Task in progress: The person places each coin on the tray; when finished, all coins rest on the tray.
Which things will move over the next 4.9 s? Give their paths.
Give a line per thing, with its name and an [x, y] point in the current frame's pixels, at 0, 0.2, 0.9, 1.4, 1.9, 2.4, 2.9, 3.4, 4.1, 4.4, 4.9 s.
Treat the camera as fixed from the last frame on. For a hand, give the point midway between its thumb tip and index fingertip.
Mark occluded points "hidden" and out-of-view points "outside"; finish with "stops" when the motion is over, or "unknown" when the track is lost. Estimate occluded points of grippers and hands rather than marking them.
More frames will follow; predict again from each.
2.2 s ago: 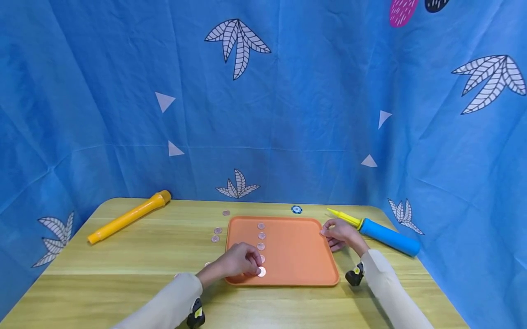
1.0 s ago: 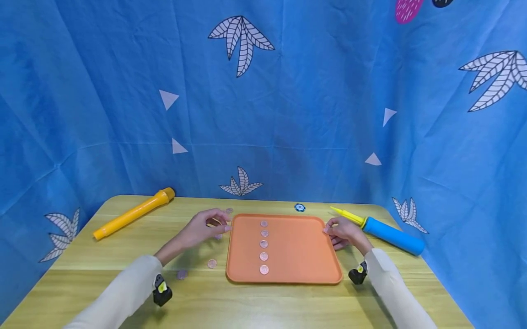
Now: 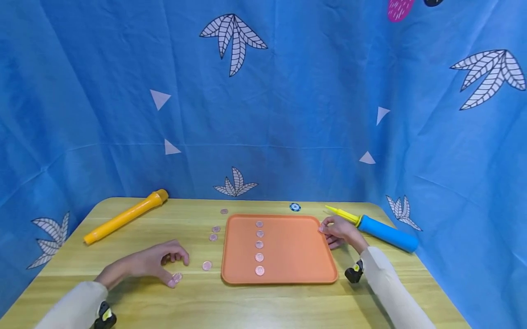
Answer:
silver coin: [177, 277] [180, 271] [181, 261] [188, 256] [220, 230] [241, 223] [246, 225] stops
left hand: [185, 269] [186, 267] [187, 260] [192, 252] [221, 227] [243, 220] [249, 222] [250, 222] [248, 215] [241, 210] [219, 210]

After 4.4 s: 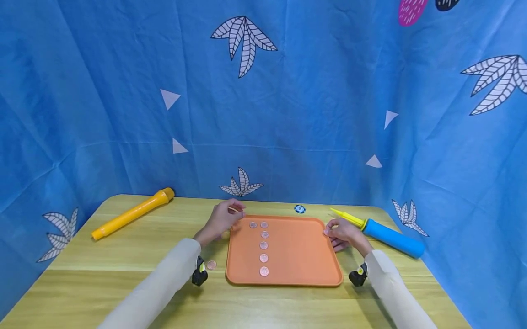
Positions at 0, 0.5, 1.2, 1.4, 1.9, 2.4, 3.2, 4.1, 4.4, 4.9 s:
silver coin: [221, 229] [221, 229] [221, 229] [221, 228] [216, 226] [234, 224] [250, 233] stops
left hand: [247, 210] [224, 209] [224, 224] [225, 226] [219, 225] [235, 221] [254, 229] [252, 223] [239, 208] [234, 209]

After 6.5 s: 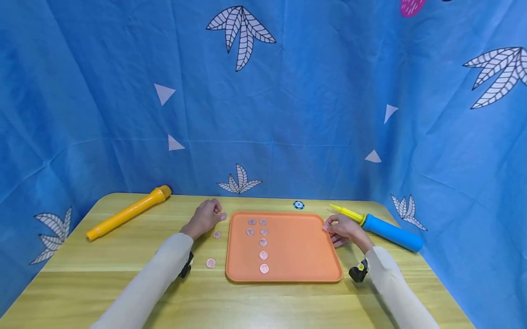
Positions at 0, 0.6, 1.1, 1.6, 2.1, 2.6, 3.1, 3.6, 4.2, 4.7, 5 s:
silver coin: [223, 215] [240, 207] [236, 207] [228, 210] [226, 214] [246, 236] [249, 241] stops
left hand: [225, 214] [230, 210] [240, 208] [232, 208] [231, 209] [247, 231] [251, 238] [246, 223] [224, 229] [220, 234] [219, 230]

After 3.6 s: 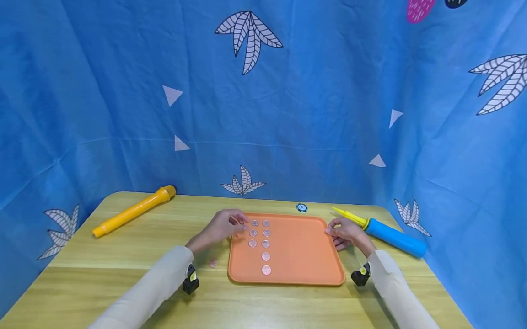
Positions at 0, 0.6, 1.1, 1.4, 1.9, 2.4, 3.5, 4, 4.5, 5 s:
silver coin: [220, 235] [220, 235] [219, 236] [218, 234] [240, 238] [251, 252] stops
silver coin: [213, 263] [213, 263] [213, 263] [213, 263] [213, 263] [213, 263] [213, 263] [213, 263] [215, 260] [215, 249]
left hand: [250, 224] [227, 230] [224, 234] [223, 231] [242, 232] [252, 247] [243, 237] [219, 260] [220, 259] [220, 245]

